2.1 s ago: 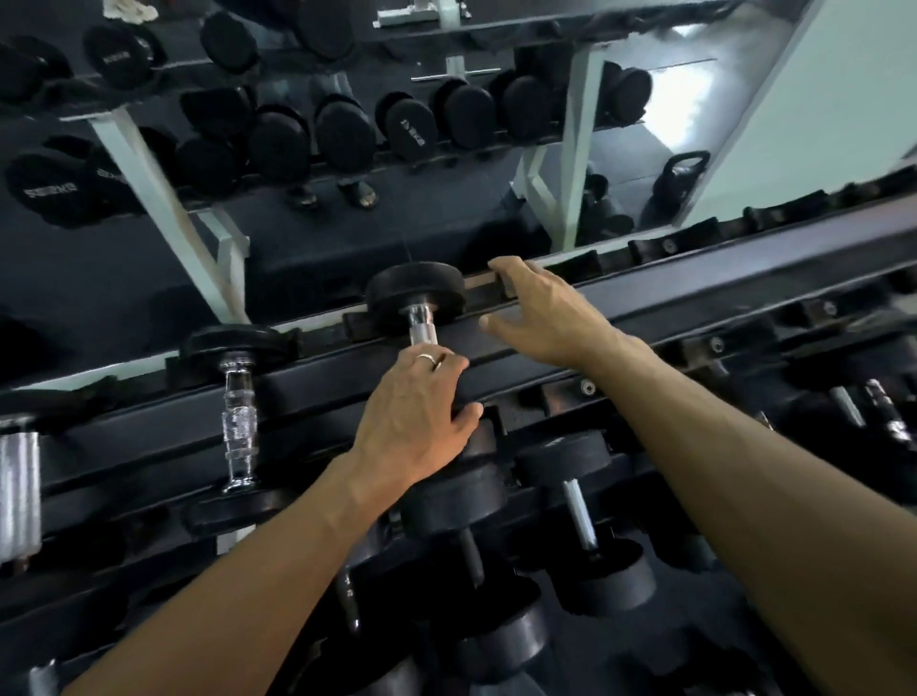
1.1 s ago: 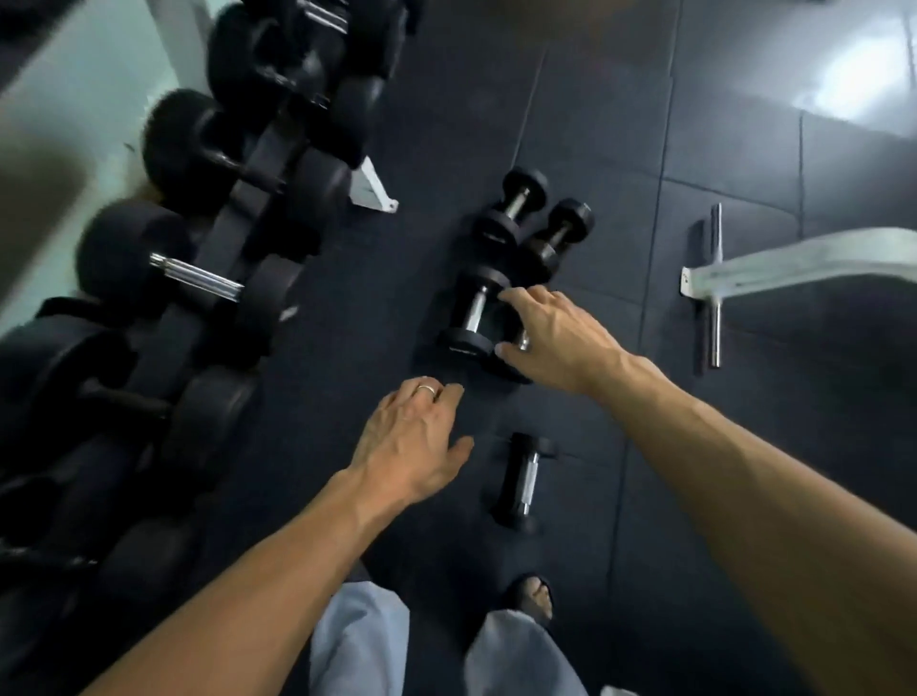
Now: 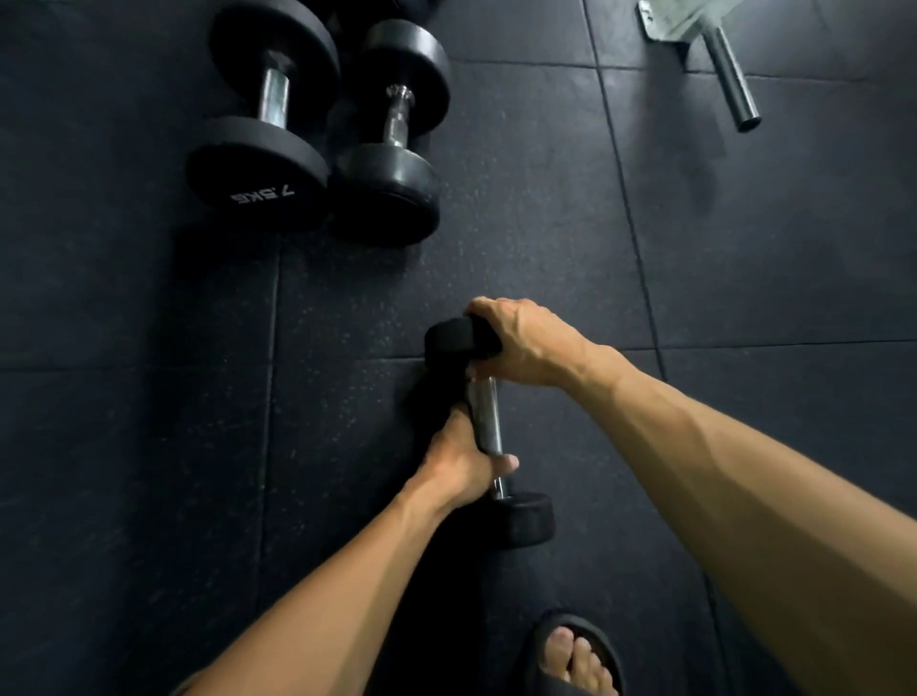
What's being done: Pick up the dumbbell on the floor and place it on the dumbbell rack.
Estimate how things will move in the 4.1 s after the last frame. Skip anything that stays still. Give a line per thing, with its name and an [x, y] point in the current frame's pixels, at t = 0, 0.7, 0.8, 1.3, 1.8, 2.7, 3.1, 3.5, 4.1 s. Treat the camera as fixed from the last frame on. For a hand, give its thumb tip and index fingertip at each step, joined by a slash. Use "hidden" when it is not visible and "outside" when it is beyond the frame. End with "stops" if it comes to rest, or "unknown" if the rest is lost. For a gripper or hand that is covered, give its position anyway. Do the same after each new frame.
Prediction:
small black dumbbell with chrome handle: [489, 428] [470, 439] [464, 445] hidden hidden hidden hidden hidden hidden
left hand: [526, 462]/[478, 412] [504, 482]/[464, 417] [506, 499]/[461, 422] unknown
right hand: [471, 374]/[478, 330] [471, 351]/[491, 308] [473, 338]/[490, 289] unknown

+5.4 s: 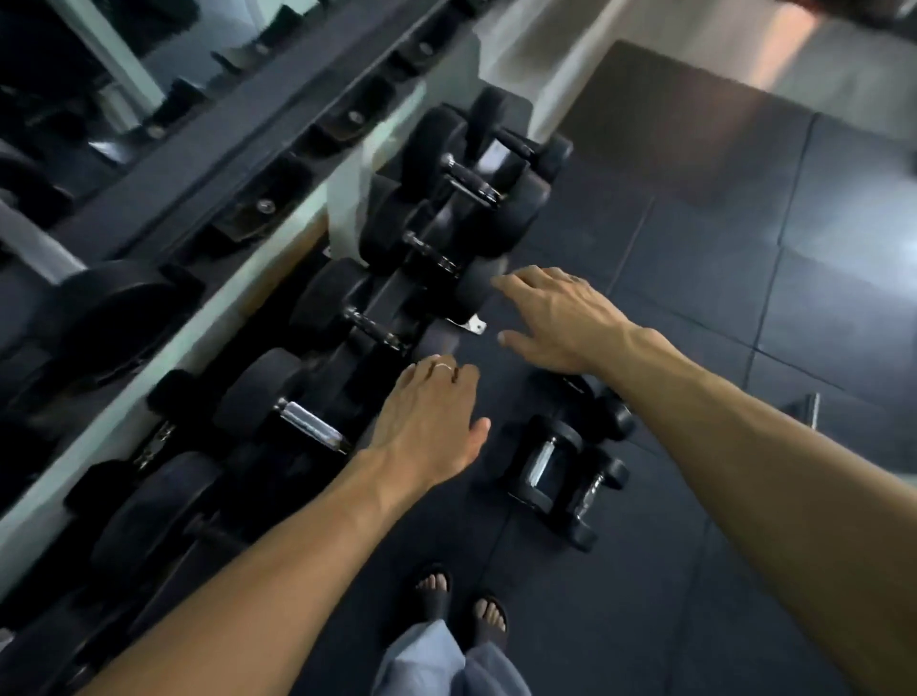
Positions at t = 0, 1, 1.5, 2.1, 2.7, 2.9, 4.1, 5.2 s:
thick black dumbbell with contoured chrome handle: [589, 497] [589, 497] [589, 501] [611, 534] [661, 501] [658, 453] [223, 92] [196, 120]
left hand: [494, 411]/[474, 366] [612, 514]/[605, 491] [589, 520]/[582, 489] [613, 554]/[609, 523] [671, 537]/[647, 476] [670, 490]/[638, 437] [273, 125]/[224, 104] [242, 132]/[190, 125]
right hand: [497, 334]/[495, 276] [626, 492]/[640, 468] [597, 482]/[611, 462] [624, 510]/[637, 488] [672, 450]/[676, 403] [656, 392]/[646, 333] [186, 36]/outside [161, 80]/[111, 41]

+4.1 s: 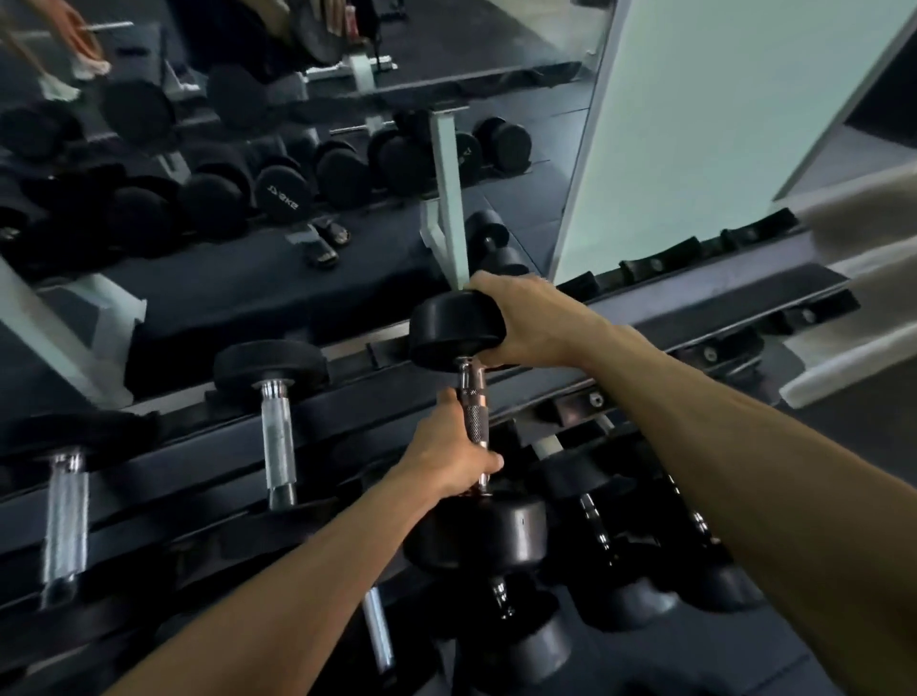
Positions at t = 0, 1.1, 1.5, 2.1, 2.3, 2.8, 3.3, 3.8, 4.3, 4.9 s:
thick black dumbbell with contoured chrome handle: [474, 423] [448, 381] stops
left hand: [501, 459]/[473, 409] [477, 402]/[442, 363] [464, 401]/[436, 364] [573, 472]/[566, 416] [660, 642]/[654, 564] outside outside outside outside outside
right hand: [475, 363]/[467, 310] [442, 334]/[427, 290] [442, 332]/[434, 267] [579, 415]/[585, 348] [682, 554]/[699, 468] outside outside outside outside outside

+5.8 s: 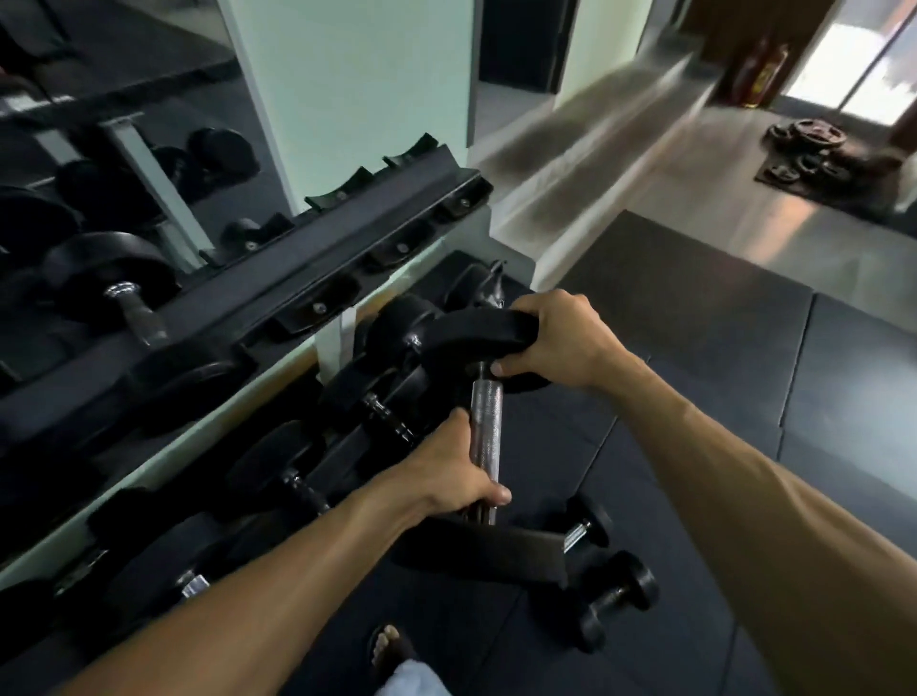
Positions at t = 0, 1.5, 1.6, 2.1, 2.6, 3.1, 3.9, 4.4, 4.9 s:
black 7.5 kg dumbbell: [486, 442] [279, 242] stops
left hand: [512, 494]/[483, 433] [315, 256]/[277, 251] [316, 255]/[277, 250] [311, 244]/[276, 245] [306, 227]/[277, 213] [434, 277]/[421, 244] [655, 528]/[644, 498] [621, 602]/[613, 579] [592, 607]/[600, 582]
right hand: [494, 371]/[511, 346] [252, 203]/[238, 188] [251, 204]/[237, 190] [249, 208]/[232, 187] [295, 200]/[287, 161] [442, 236]/[446, 191] [675, 483]/[684, 454] [650, 567]/[664, 545] [623, 581]/[637, 555]

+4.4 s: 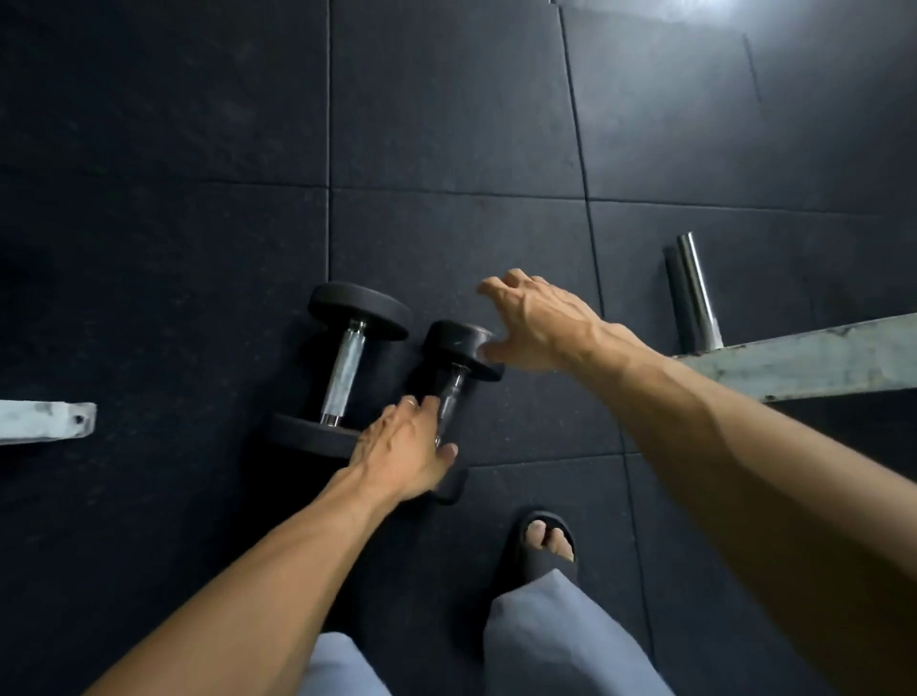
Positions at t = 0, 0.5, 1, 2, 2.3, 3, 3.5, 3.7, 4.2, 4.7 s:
black dumbbell with dark handle: [449, 405] [445, 408] [464, 431] hidden hidden hidden hidden hidden hidden hidden
left hand: [460, 440]/[434, 405] [437, 440]/[433, 396] [454, 467]/[451, 421] unknown
right hand: [477, 348]/[484, 288] [460, 374]/[461, 324] [482, 383]/[478, 338] unknown

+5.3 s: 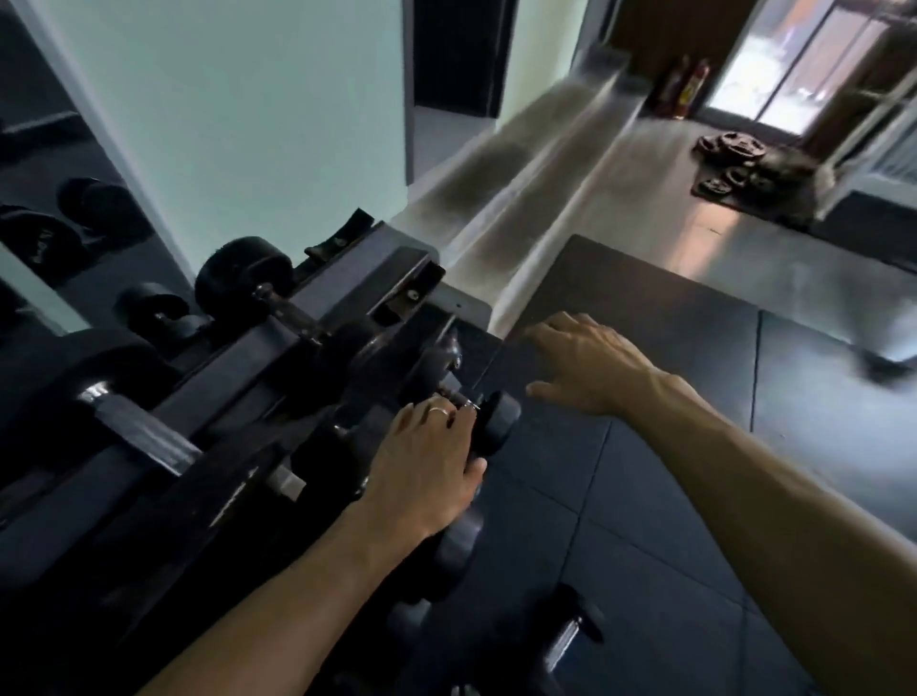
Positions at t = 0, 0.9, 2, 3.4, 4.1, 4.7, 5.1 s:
black 7.5 kg dumbbell: [560, 644] [560, 644] [562, 647] [702, 555] [507, 328] [408, 239] [384, 243]
left hand: [491, 450]/[477, 403] [633, 680]/[619, 644] [555, 679]/[561, 633] [739, 627]/[690, 540] [535, 356]/[486, 319] [444, 247]/[399, 234] [417, 247]/[376, 238]
right hand: [524, 386]/[524, 328] [662, 634]/[660, 593] [588, 629]/[594, 610] [728, 494]/[710, 454] [505, 263]/[484, 242] [392, 183]/[365, 174] [363, 192]/[336, 186]

